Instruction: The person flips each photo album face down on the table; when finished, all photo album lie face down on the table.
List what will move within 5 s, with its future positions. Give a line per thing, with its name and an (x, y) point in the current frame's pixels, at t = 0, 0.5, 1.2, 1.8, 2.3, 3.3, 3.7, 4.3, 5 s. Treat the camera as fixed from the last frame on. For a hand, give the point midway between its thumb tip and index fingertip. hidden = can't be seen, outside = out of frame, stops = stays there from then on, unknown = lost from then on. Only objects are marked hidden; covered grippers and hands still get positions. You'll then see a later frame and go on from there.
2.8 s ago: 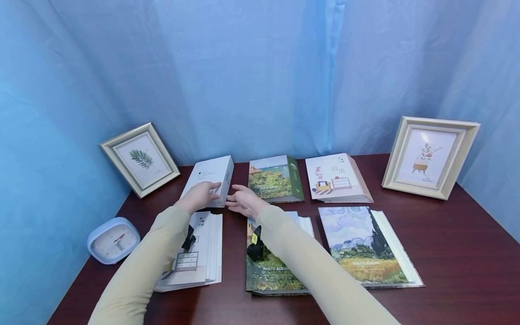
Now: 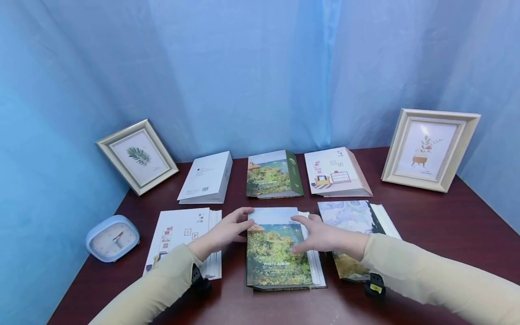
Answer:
green seaside painting photo album: (281, 248) (278, 248) (274, 243) (266, 239) (259, 236) (255, 234) (258, 231) (265, 230) (269, 232)
left hand: (258, 214) (258, 216) (259, 213) (253, 208) (248, 203) (250, 196) (256, 196) (267, 201) (272, 206)
right hand: (294, 232) (292, 242) (284, 238) (277, 234) (271, 230) (263, 216) (270, 199) (279, 198) (283, 199)

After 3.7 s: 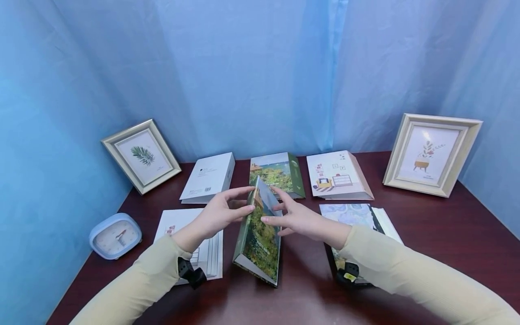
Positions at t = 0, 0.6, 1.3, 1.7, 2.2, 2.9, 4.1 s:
green seaside painting photo album: (260, 232) (267, 231) (271, 232) (275, 233) (288, 233) (284, 235) (274, 242)
left hand: (258, 197) (269, 202) (274, 207) (280, 209) (284, 219) (289, 225) (294, 239)
right hand: (272, 200) (281, 199) (285, 200) (292, 201) (302, 203) (299, 209) (300, 225)

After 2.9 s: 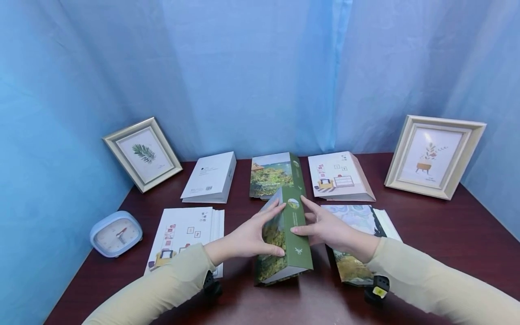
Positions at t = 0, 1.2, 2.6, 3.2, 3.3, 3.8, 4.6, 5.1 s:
green seaside painting photo album: (285, 236) (275, 242) stops
left hand: (290, 226) (295, 239) (294, 234) (299, 203) (301, 203) (321, 206) (346, 228) (350, 231)
right hand: (300, 210) (301, 226) (315, 215) (342, 210) (347, 211) (366, 216) (379, 222) (382, 226)

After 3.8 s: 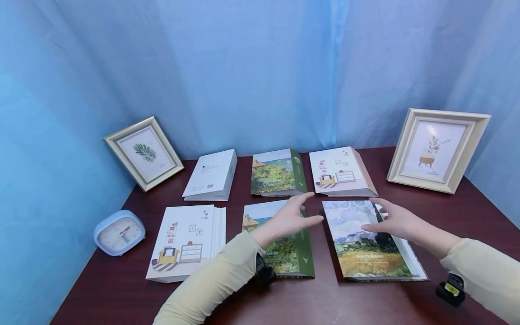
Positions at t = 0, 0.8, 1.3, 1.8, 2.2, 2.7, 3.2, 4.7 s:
wheat field painting photo album: (371, 240) (372, 240) (373, 240) (370, 238) (364, 234) (359, 233) (350, 227) (341, 224)
left hand: (322, 203) (348, 224) (351, 227) (350, 226) (348, 220) (341, 213) (333, 201) (337, 200)
right hand: (368, 211) (381, 218) (384, 221) (379, 219) (376, 218) (370, 218) (357, 218) (345, 206)

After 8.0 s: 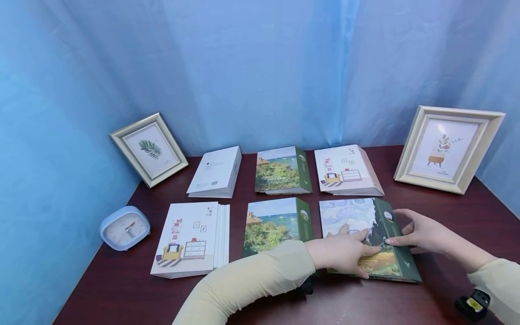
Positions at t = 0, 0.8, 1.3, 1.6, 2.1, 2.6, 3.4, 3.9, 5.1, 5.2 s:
left hand: (380, 262) (366, 244) (340, 218) (320, 209) (276, 196) (225, 193) (190, 215) (186, 222) stops
right hand: (392, 224) (390, 219) (370, 210) (353, 206) (315, 198) (286, 193) (244, 206) (228, 212) (222, 224) (222, 224)

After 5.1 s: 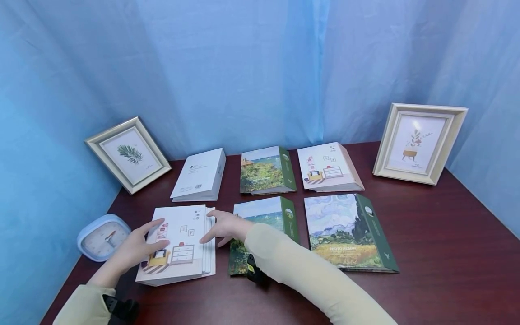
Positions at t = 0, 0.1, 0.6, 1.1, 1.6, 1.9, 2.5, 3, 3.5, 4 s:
white and pink room illustration photo album: (176, 245) (176, 244) (179, 235) (179, 232) (173, 233) (175, 231) (181, 229) (188, 228) (191, 229) (197, 228)
left hand: (173, 229) (171, 228) (173, 220) (171, 215) (168, 213) (174, 209) (181, 205) (183, 205) (189, 213) (197, 219)
right hand: (208, 227) (208, 227) (207, 223) (205, 223) (201, 226) (200, 224) (197, 209) (197, 199) (200, 202) (212, 204)

